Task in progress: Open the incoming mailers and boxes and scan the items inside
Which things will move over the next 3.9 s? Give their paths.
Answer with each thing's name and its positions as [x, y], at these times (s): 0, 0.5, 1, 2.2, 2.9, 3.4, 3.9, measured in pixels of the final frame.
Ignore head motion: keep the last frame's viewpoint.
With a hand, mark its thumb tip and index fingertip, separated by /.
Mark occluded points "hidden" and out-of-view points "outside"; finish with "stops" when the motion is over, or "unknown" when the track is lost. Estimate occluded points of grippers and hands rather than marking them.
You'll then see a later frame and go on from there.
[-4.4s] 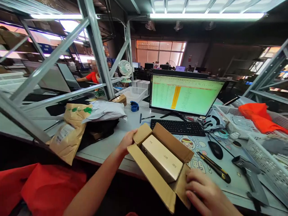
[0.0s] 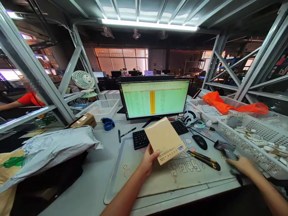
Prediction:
tan product box: [165, 140] [165, 141] [183, 172] [192, 175] [148, 139] [146, 140] [145, 141]
gray barcode scanner: hidden [211, 170] [224, 156] [227, 157] stops
left hand: [160, 152]/[157, 141] [165, 154]/[150, 140] [168, 167]/[174, 156] [178, 179]/[177, 155] [139, 141]/[144, 139] unknown

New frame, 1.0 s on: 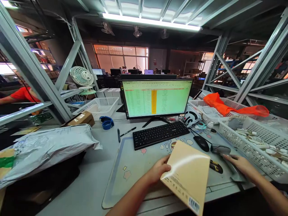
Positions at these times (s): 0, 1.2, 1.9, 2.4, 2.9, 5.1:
tan product box: [187, 175] [195, 178] [149, 139] [147, 140] [145, 142] [151, 143]
left hand: [171, 169]/[177, 158] [182, 183]/[179, 156] [140, 141]/[145, 140] unknown
right hand: [226, 154]/[230, 159] [210, 190]/[208, 169] [178, 138]/[176, 132] [173, 136]/[175, 130] [175, 136]/[176, 131] [172, 139]/[174, 133]

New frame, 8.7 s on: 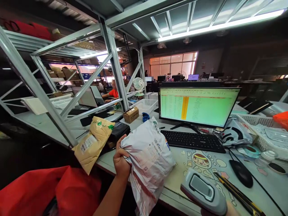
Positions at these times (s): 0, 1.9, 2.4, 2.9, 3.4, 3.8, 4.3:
white plastic mailer: hidden [142, 163] [149, 154] [143, 165] [153, 171] [148, 172] [147, 169]
black and yellow utility knife: [238, 195] [226, 185] [203, 179] [154, 156] [235, 190] [234, 196] [234, 196]

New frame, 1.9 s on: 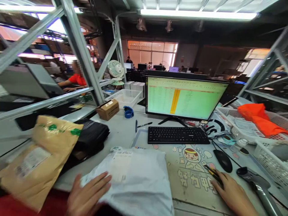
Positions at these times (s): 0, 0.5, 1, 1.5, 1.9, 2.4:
white plastic mailer: [133, 183] [143, 170] [138, 197] [151, 194] [146, 200] [142, 193]
black and yellow utility knife: [216, 176] [214, 190] [155, 177] [228, 184] [253, 209] [253, 209]
left hand: [107, 190]/[115, 187] [137, 151]/[130, 161] [135, 184]/[127, 195] [155, 172]/[150, 169] [152, 175]/[147, 180] [134, 152]/[130, 155]
right hand: [213, 178]/[214, 172] [203, 181]/[203, 175] [166, 169]/[168, 164] [209, 177]/[209, 174] [161, 188]/[155, 183] [180, 214]/outside

